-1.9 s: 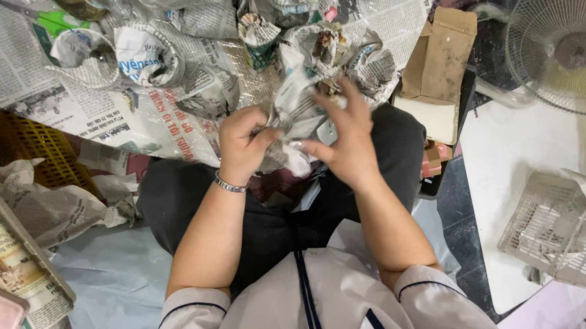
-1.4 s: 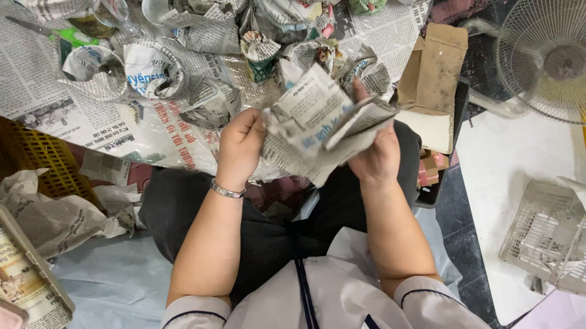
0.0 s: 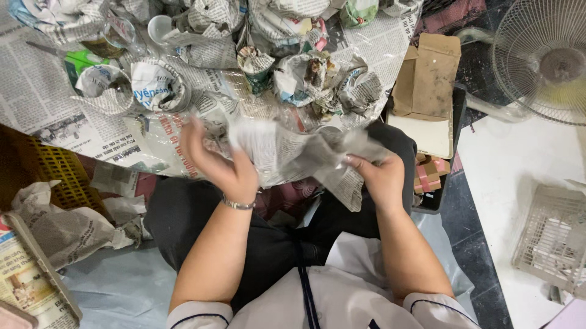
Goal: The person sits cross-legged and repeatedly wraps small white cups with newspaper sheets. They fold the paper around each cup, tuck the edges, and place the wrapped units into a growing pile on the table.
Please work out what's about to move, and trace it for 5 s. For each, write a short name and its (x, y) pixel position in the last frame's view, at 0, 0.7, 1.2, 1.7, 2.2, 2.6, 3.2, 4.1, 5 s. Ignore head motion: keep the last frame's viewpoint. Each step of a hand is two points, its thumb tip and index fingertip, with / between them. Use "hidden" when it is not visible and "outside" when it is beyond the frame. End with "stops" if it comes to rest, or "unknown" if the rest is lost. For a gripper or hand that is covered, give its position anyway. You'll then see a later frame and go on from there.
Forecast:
newspaper sheet: (298, 154) (368, 195) (405, 217) (378, 226) (347, 209) (347, 188) (344, 196) (376, 251) (358, 216)
small white cup: (329, 138) (329, 138) (329, 138) (329, 138) (322, 145) (405, 291) (390, 229) (390, 229) hidden
left hand: (240, 153)/(211, 123) (343, 242)/(347, 227) (396, 313)/(390, 301) (393, 259)/(404, 227) (391, 257)/(393, 214) (389, 243)/(403, 215) (376, 245)/(366, 184) (375, 241)/(373, 194) (366, 227)/(363, 185)
right hand: (352, 160)/(354, 155) (419, 167)/(410, 176) (438, 162)/(423, 167) (414, 159)/(416, 152) (320, 131)/(324, 115) (395, 246)/(381, 224) (388, 214)/(385, 201) (426, 261)/(425, 252) (377, 242)/(380, 230)

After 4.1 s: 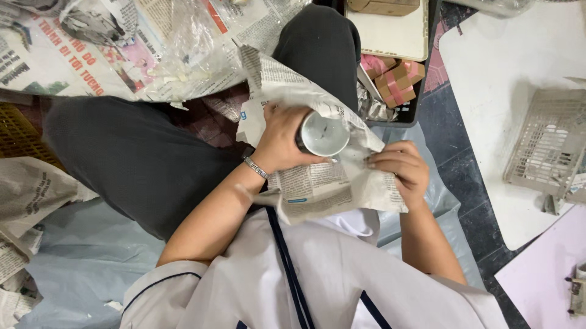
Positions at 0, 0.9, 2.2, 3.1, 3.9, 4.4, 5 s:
newspaper sheet: (322, 169) (304, 135) (295, 102) (305, 107) (301, 105) (316, 118) (296, 134)
left hand: (324, 161)/(316, 106) (318, 149)/(308, 101) (320, 143)/(323, 131) (292, 150)/(294, 149) (282, 113)/(288, 101) (307, 141)/(306, 137) (297, 150)/(306, 122)
right hand: (374, 173)/(373, 164) (326, 162)/(325, 146) (323, 155)/(328, 144) (321, 151)/(314, 142) (317, 158)/(313, 151) (316, 163)/(351, 106) (315, 157)/(306, 144)

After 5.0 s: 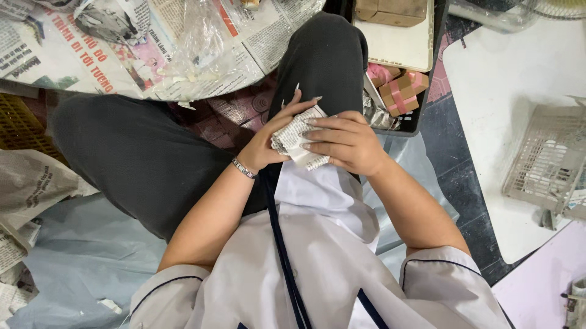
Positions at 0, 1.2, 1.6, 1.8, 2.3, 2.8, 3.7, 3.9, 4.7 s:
newspaper sheet: (300, 137) (321, 153) (317, 144) (329, 131) (319, 145) (319, 151) (282, 136) (227, 131) (112, 66)
left hand: (301, 153)/(311, 126) (318, 121)/(345, 119) (324, 92)/(343, 104) (326, 80)/(343, 100) (338, 91)/(341, 107) (326, 107)/(336, 67) (270, 130)/(259, 100) (208, 122)/(202, 97) (38, 50)/(50, 34)
right hand: (319, 161)/(310, 147) (318, 178)/(327, 151) (313, 162)/(315, 127) (347, 150)/(339, 121) (316, 155)/(322, 136) (306, 157)/(318, 130) (292, 121)/(279, 110) (234, 123)/(222, 110) (151, 60)/(136, 31)

